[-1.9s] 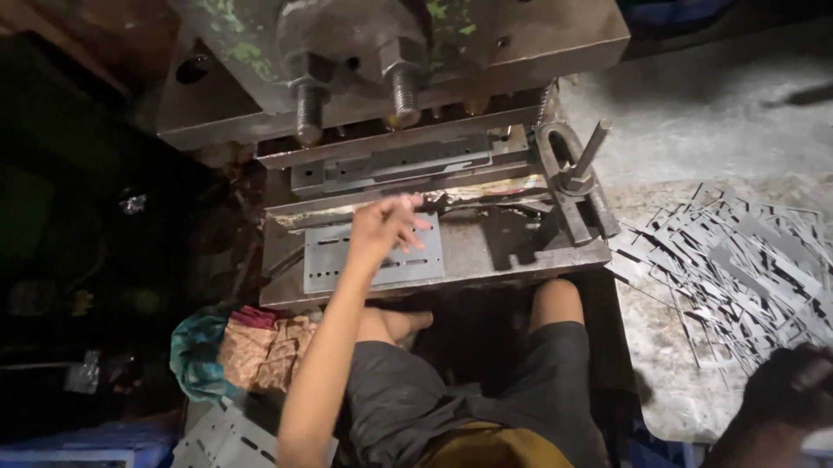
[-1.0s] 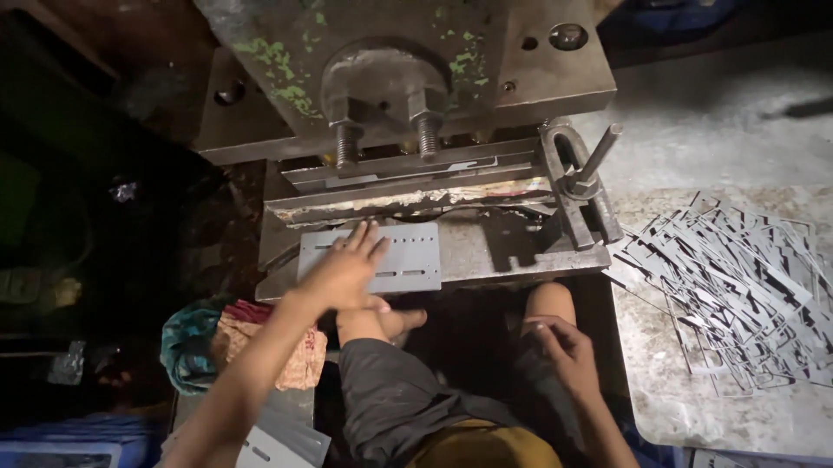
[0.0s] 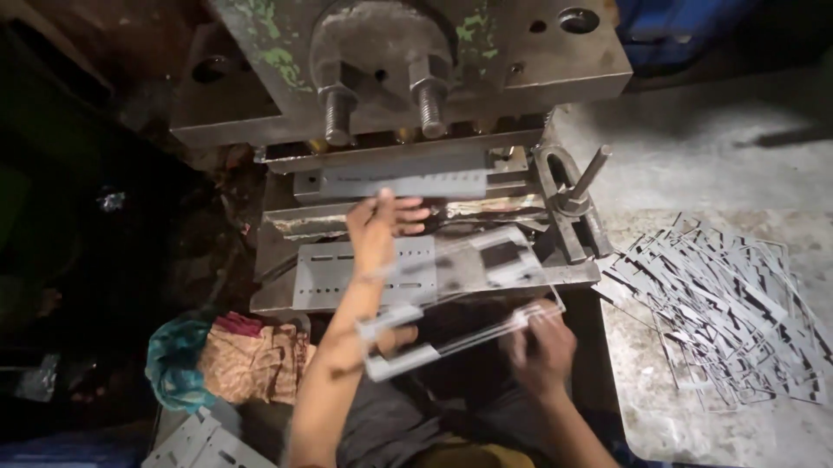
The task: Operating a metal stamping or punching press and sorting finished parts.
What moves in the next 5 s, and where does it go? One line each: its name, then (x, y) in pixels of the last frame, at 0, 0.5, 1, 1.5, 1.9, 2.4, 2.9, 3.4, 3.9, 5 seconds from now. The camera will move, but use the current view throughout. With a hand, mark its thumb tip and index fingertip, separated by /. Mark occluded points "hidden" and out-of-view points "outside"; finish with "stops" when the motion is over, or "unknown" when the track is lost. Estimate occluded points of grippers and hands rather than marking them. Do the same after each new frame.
grey punched metal sheet: (404, 178) (409, 179) (409, 179) (452, 290) (478, 368) (489, 354) (496, 365) (356, 285) (411, 177) (511, 321)
grey punched metal sheet: (364, 272) (364, 272) (321, 322) (409, 178) (358, 255) (408, 180) (408, 182) (408, 182) (470, 363) (412, 178)
left hand: (384, 196)/(399, 199) (377, 319)/(393, 249) (299, 349)/(299, 331) (368, 268)/(375, 196) (336, 294)/(340, 291) (389, 186)/(406, 196) (459, 329)/(487, 311) (328, 318)/(325, 283) (391, 191)/(409, 198) (375, 184)/(394, 190)
right hand: (521, 321)/(531, 315) (723, 360)/(707, 352) (466, 259)/(457, 253) (525, 297)/(511, 316) (553, 372)/(536, 389) (557, 373)/(539, 386) (540, 321)/(523, 327) (448, 189)/(436, 199) (540, 366)/(534, 380) (588, 353)/(603, 347)

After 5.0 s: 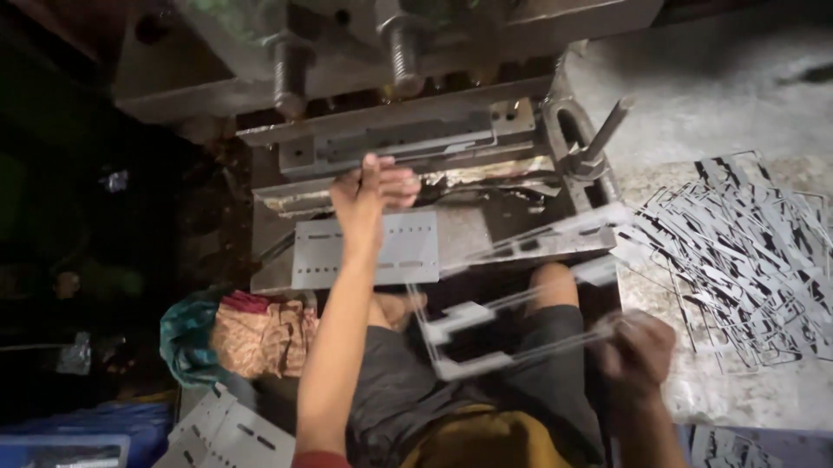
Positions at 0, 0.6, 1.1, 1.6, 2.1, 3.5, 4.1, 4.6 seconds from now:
grey punched metal sheet: (406, 143) (406, 143) (466, 180) hidden hidden hidden hidden hidden
grey punched metal sheet: (366, 251) (334, 271) (350, 220) (397, 144) (397, 144) (431, 270) (445, 258) (484, 298)
grey punched metal sheet: hidden hidden hidden (247, 446) (247, 446) (268, 452) outside (350, 191)
left hand: (368, 156)/(391, 161) (319, 310)/(336, 272) (341, 261)/(340, 259) (344, 246)/(346, 237) (264, 448)/outside (283, 434)/(224, 461) outside (324, 235)/(337, 224)
right hand: (604, 327)/(620, 323) (544, 315)/(533, 306) (504, 215)/(485, 230) (794, 331)/(758, 315) (463, 311)/(450, 309) (476, 288)/(472, 310) (484, 284)/(476, 303) (527, 320)/(517, 339)

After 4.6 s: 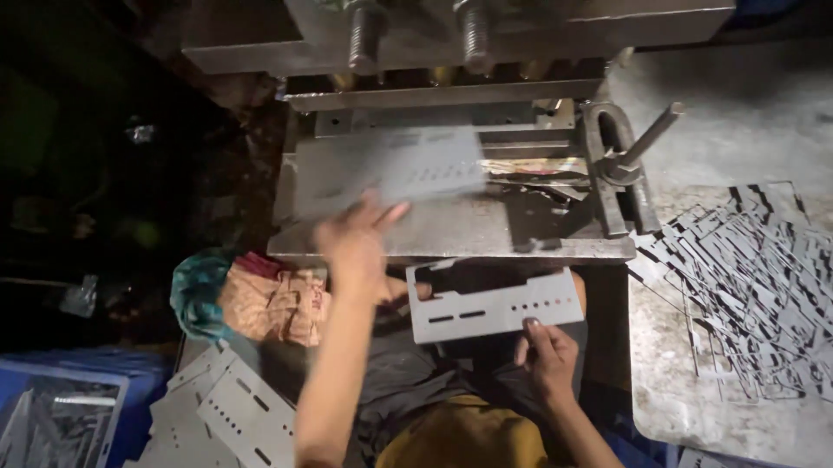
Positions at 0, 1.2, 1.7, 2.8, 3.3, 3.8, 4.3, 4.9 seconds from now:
grey punched metal sheet: (495, 296) (494, 327) (506, 344) (449, 123) (449, 123) (454, 130) (447, 131) (447, 131)
grey punched metal sheet: (388, 169) (443, 126) (443, 126) (524, 322) (488, 314) (489, 334) (506, 344) (490, 352)
left hand: (351, 211)/(365, 203) (455, 194)/(471, 202) (478, 321)/(500, 300) (428, 146)/(448, 145) (446, 142)/(451, 160) (487, 183)/(463, 117) (487, 269)/(500, 247) (442, 335)/(472, 305)
right hand: (536, 323)/(523, 341) (551, 348)/(540, 362) (550, 279)/(545, 292) (583, 336)/(569, 356) (544, 336)/(532, 365) (545, 351)/(536, 378) (572, 351)/(556, 354) (525, 284)/(514, 295)

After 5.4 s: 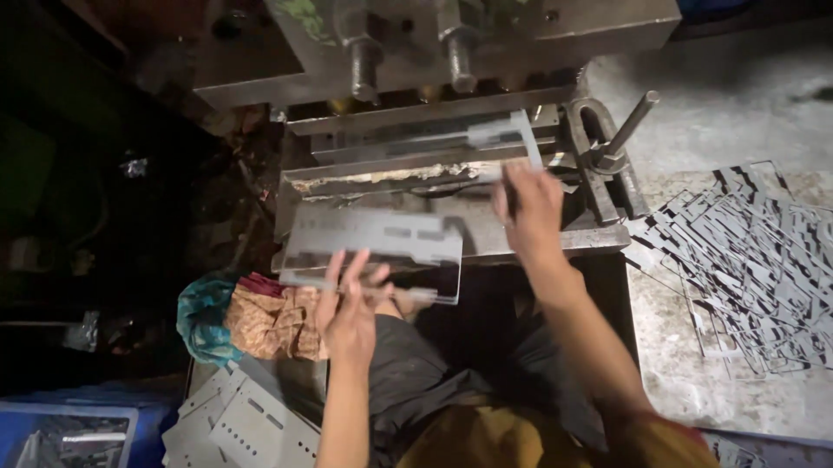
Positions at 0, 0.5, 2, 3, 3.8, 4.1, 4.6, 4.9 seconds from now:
grey punched metal sheet: (442, 140) (527, 309) hidden hidden hidden hidden hidden hidden
grey punched metal sheet: (374, 254) (420, 132) (420, 132) hidden hidden hidden hidden hidden
pile of thin metal scrap frames: (735, 266) (735, 266) (735, 266) (735, 266) (701, 256) (620, 296) (607, 302) (606, 306)
left hand: (354, 283)/(346, 250) (408, 162)/(424, 154) (494, 340)/(498, 329) (480, 336)/(484, 326) (584, 290)/(576, 290) (591, 286)/(587, 279) (600, 292)/(597, 277) (596, 307)/(596, 285)
right hand: (511, 169)/(500, 184) (608, 331)/(600, 358) (528, 305)/(524, 298) (708, 318)/(686, 319) (712, 229)/(773, 224) (660, 279)/(711, 266) (707, 287)/(710, 307) (666, 303)/(697, 308)

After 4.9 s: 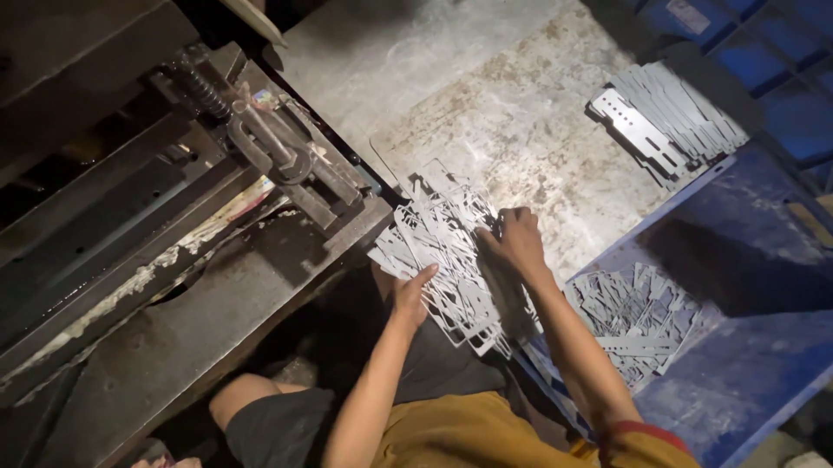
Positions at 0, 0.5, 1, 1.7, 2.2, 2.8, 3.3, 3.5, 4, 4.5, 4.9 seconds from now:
pile of thin metal scrap frames: (445, 260) (478, 296) (573, 272) (678, 313) hidden hidden hidden hidden hidden hidden hidden
small dark metal piece: hidden hidden hidden hidden hidden hidden (343, 79) (396, 58) (396, 29) stops
left hand: (435, 271)/(426, 250) (454, 290)/(448, 267) (525, 283)/(532, 269) (412, 315)/(425, 307) (167, 377)/(163, 370) (73, 354)/outside (55, 378)/outside (63, 368)/outside (55, 372)/outside (59, 365)/outside (54, 373)/(3, 384)
right hand: (480, 231)/(502, 217) (508, 298)/(505, 261) (596, 298)/(608, 277) (689, 358)/(706, 371) (476, 249)/(484, 231) (315, 133)/(307, 124) (342, 79)/(336, 70) (394, 51)/(396, 47) (346, 118)/(266, 61) (342, 131)/(283, 78) (343, 113)/(301, 75)

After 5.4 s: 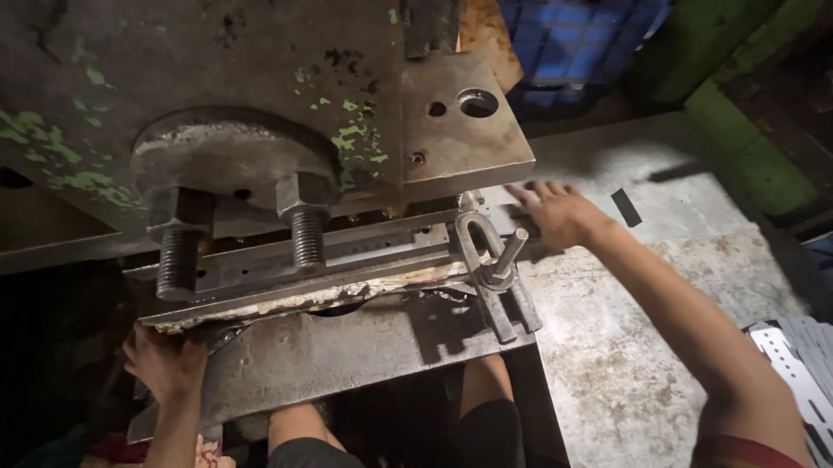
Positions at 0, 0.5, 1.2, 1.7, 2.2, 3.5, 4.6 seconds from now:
bundle of stamped metal strips: hidden hidden (626, 313) outside outside (335, 304) (322, 314)
left hand: (190, 327)/(159, 318) (189, 337)/(153, 317) (195, 337)/(134, 319) outside outside (357, 359)/(326, 284) (334, 352)/(315, 299)
right hand: (529, 257)/(507, 181) (511, 247)/(507, 207) (630, 346)/(636, 295) outside outside/(533, 467) (304, 369)/(315, 264) (313, 339)/(314, 258)

